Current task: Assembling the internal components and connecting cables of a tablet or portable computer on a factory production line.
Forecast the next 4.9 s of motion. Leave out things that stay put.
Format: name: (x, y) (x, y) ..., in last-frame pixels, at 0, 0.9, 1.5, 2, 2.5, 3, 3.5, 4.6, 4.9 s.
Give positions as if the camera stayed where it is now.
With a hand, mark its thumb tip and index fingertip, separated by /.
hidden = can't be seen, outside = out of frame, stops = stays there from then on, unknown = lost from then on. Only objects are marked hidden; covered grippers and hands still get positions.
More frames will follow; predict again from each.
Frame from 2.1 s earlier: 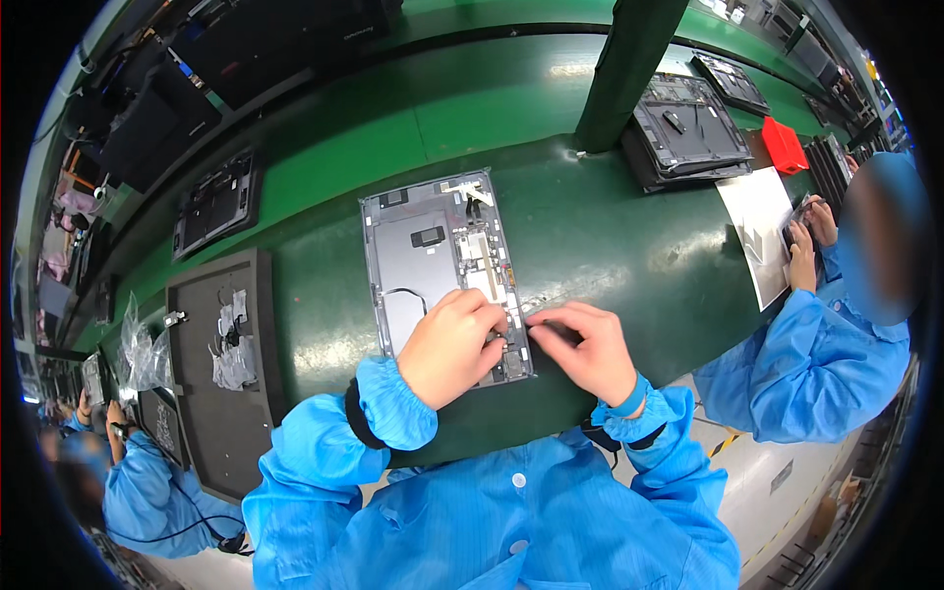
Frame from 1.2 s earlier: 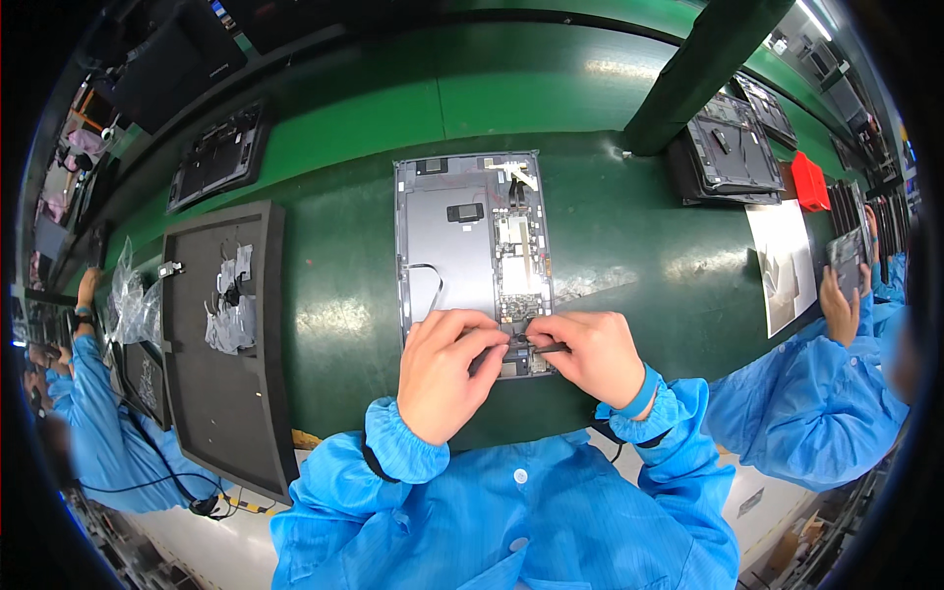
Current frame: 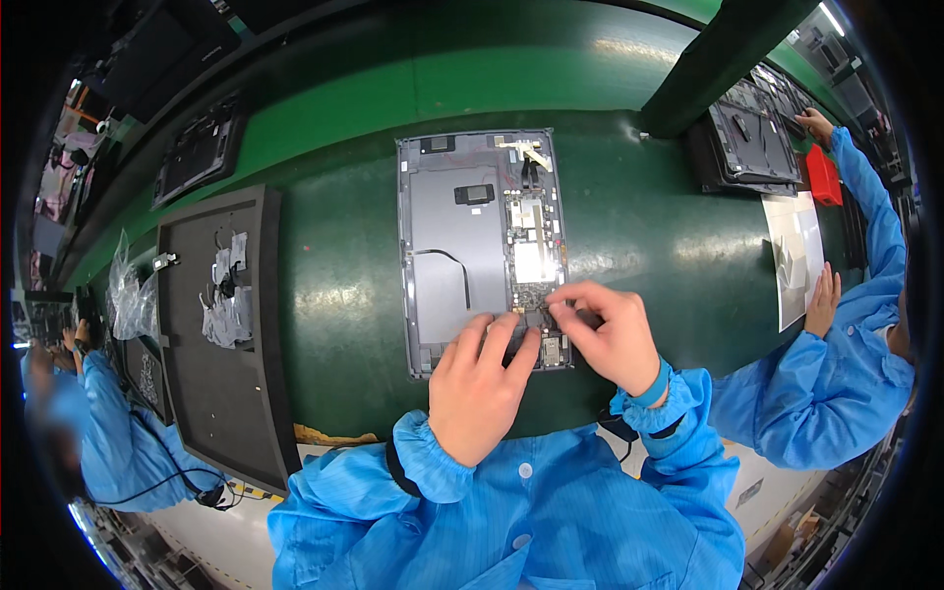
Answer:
black tweezers: (578, 310) (627, 271) (622, 267) (586, 318) (583, 317) (565, 301) (588, 320) (609, 260) (617, 256)
left hand: (511, 365)/(535, 334) (523, 352)/(541, 324) (527, 363)/(541, 330) (516, 359)/(519, 326) (518, 361)/(518, 329) (505, 349)/(503, 327) (419, 302)/(406, 269) (416, 294)/(404, 272) (220, 259)/(211, 256)
right hand: (558, 314)/(553, 298) (615, 278)/(604, 263) (621, 281)/(604, 265) (587, 331)/(577, 314) (589, 332)/(567, 319) (584, 323)/(571, 313) (579, 341)/(565, 326) (583, 257)/(587, 246) (590, 252)/(585, 252)

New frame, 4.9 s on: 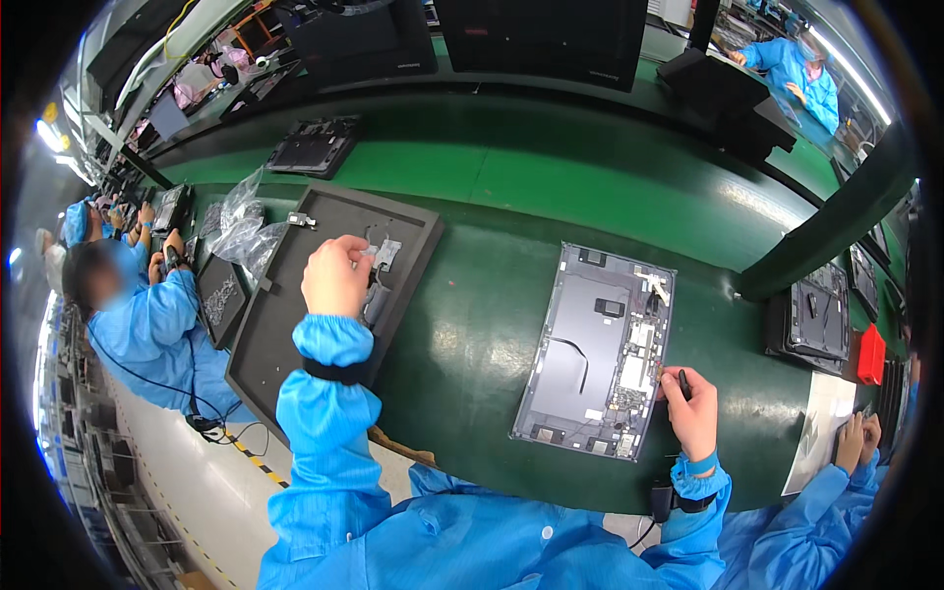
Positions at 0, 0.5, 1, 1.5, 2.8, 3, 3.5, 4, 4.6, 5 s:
black tweezers: (684, 385) (682, 386) (689, 322) (681, 325) (685, 329) (685, 329) (688, 331) (699, 334) stops
small grey component with cable: hidden (390, 247) (424, 237) (626, 295) (647, 278) stops
left hand: (368, 251)/(360, 243) (388, 265)/(380, 245) (430, 244)/(434, 222) (631, 287)/(639, 270) (635, 295)/(637, 290) (635, 308)/(636, 302) (636, 328)/(637, 319) stops
right hand: (666, 375)/(661, 375) (665, 380)/(659, 380) (679, 317)/(679, 314) (664, 319)/(670, 312) (678, 323)/(673, 318) (676, 323)/(672, 318) (678, 325)/(675, 321) (687, 327)/(687, 323) stops

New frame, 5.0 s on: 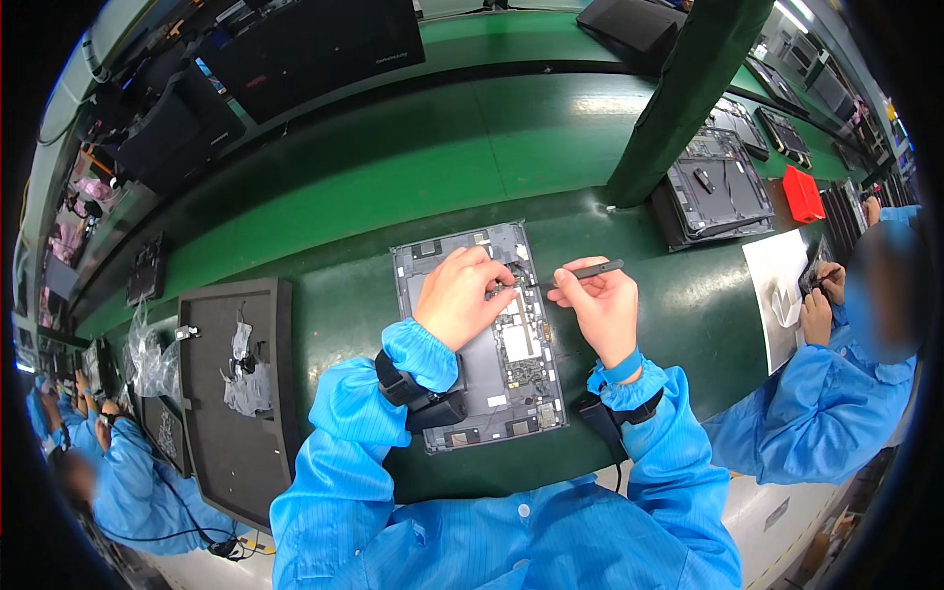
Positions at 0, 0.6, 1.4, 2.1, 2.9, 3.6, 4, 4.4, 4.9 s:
open grey tablet chassis: (479, 342) (479, 342) (478, 342) (479, 341) (482, 344) (481, 339) (461, 269) (385, 157) (321, 180)
black tweezers: (581, 273) (581, 272) (581, 273) (607, 258) (544, 285) (565, 312) (588, 267) (582, 272) (481, 358)
left hand: (511, 294)/(504, 282) (510, 293)/(505, 281) (510, 295)/(525, 279) (509, 295)/(524, 279) (514, 293)/(527, 276) (415, 319)/(401, 307) (390, 241)/(403, 235) (371, 172)/(382, 173) (408, 175)/(412, 157)
right hand: (561, 270)/(565, 268) (559, 269)/(563, 267) (558, 270)/(565, 268) (589, 265)/(589, 244) (560, 291)/(552, 281) (548, 312)/(553, 309) (559, 264)/(545, 270) (557, 271)/(544, 276) (452, 378)/(444, 348)

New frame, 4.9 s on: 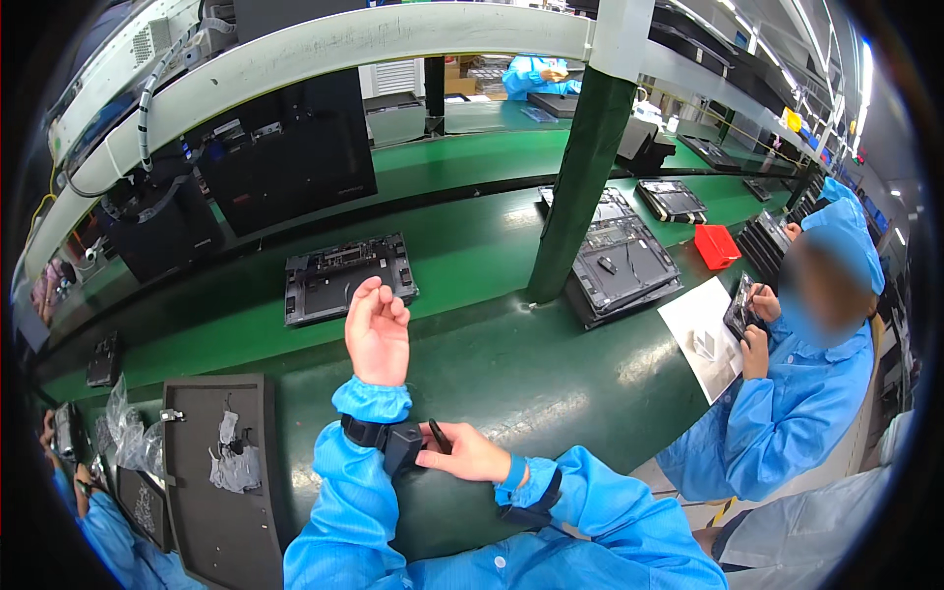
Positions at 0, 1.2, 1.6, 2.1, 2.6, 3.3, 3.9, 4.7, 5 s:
black tweezers: (440, 437) hidden hidden (409, 458) (421, 467) (441, 480) (430, 458) (531, 367) (551, 366)
left hand: (372, 293)/(373, 280) (405, 332)/(412, 326) (424, 415)/(431, 417) (488, 458)/(489, 463) (437, 386)/(444, 387) (614, 540)/(621, 542) (400, 315)/(405, 306) (562, 499)/(547, 480) (546, 502)/(537, 473)
right hand: (417, 454)/(408, 432) (422, 472)/(409, 461) (413, 467)/(403, 460) (412, 458)/(405, 449) (412, 475)/(401, 455) (425, 515)/(416, 514) (393, 486)/(394, 465) (523, 319)/(509, 325) (537, 358)/(516, 368)

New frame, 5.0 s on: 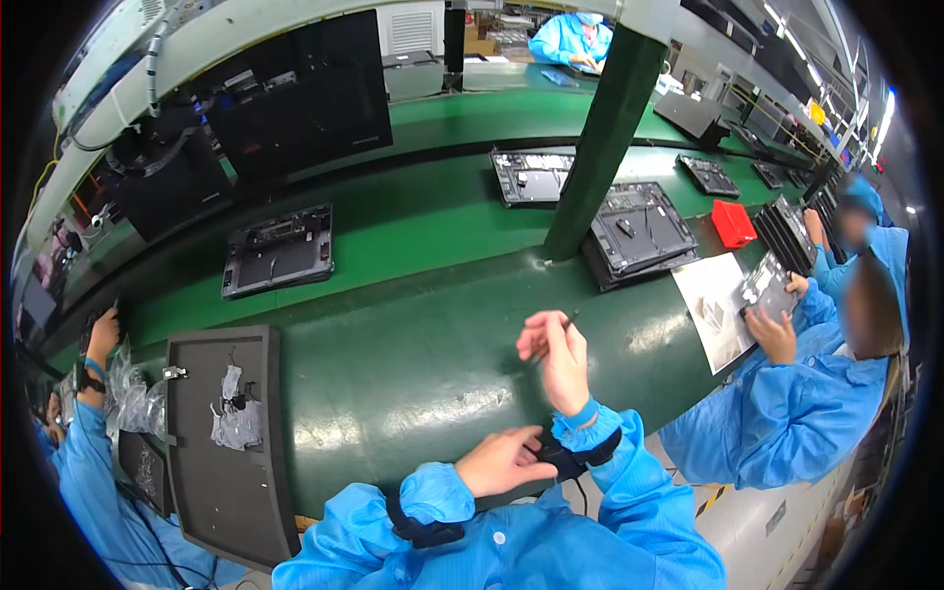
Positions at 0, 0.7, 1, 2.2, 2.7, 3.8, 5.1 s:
open grey tablet chassis: (535, 177) (535, 177) (531, 180) (442, 362) stops
black tweezers: (566, 323) (563, 410) (564, 415) (549, 408) (556, 399) (511, 410) (544, 383)
left hand: (551, 465)/(544, 435) (478, 209)/(476, 212) (493, 199)/(473, 202) (419, 303)/(416, 297) (514, 414)/(510, 400) (480, 434)/(489, 410) (482, 429)/(502, 399)
right hand: (553, 314)/(530, 323) (561, 412)/(562, 407) (562, 415)/(561, 408) (541, 407)/(538, 397) (544, 397)/(543, 391) (511, 415)/(504, 401) (530, 384)/(533, 377)

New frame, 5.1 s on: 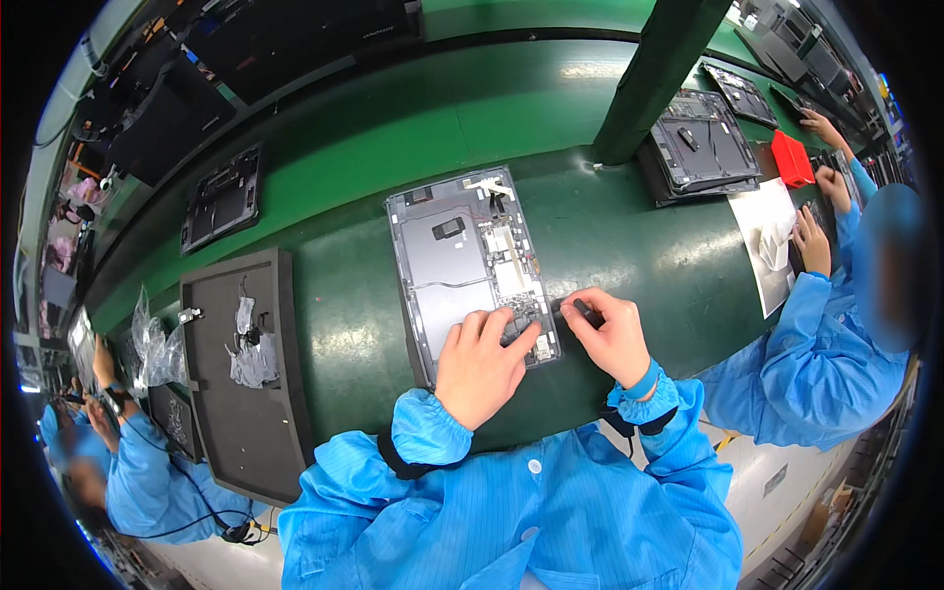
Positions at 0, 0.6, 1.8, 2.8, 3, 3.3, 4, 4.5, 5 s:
open grey tablet chassis: (470, 274) (469, 275) (469, 276) (471, 280) (473, 289) (474, 287) (468, 292) stops
black tweezers: (584, 310) (578, 293) (568, 314) (556, 293) (560, 300) (568, 276) (580, 258) (532, 224) (564, 227)
small grey component with cable: hidden hidden hidden hidden hidden hidden (239, 318) (415, 281) (484, 217)
left hand: (511, 358)/(536, 326) (523, 369)/(529, 330) (522, 371)/(513, 331) (420, 327)/(401, 299) (425, 335)/(411, 310) (266, 326)/(261, 318) (227, 314)/(218, 313) (401, 280)/(402, 262) (487, 204)/(487, 190)
right hand: (568, 310)/(571, 301) (584, 296)/(577, 293) (574, 328)/(545, 321) (546, 294)/(549, 278) (545, 303)/(551, 295) (558, 277)/(562, 302) (559, 261)/(553, 262) (513, 233)/(526, 222) (558, 216)/(544, 222)

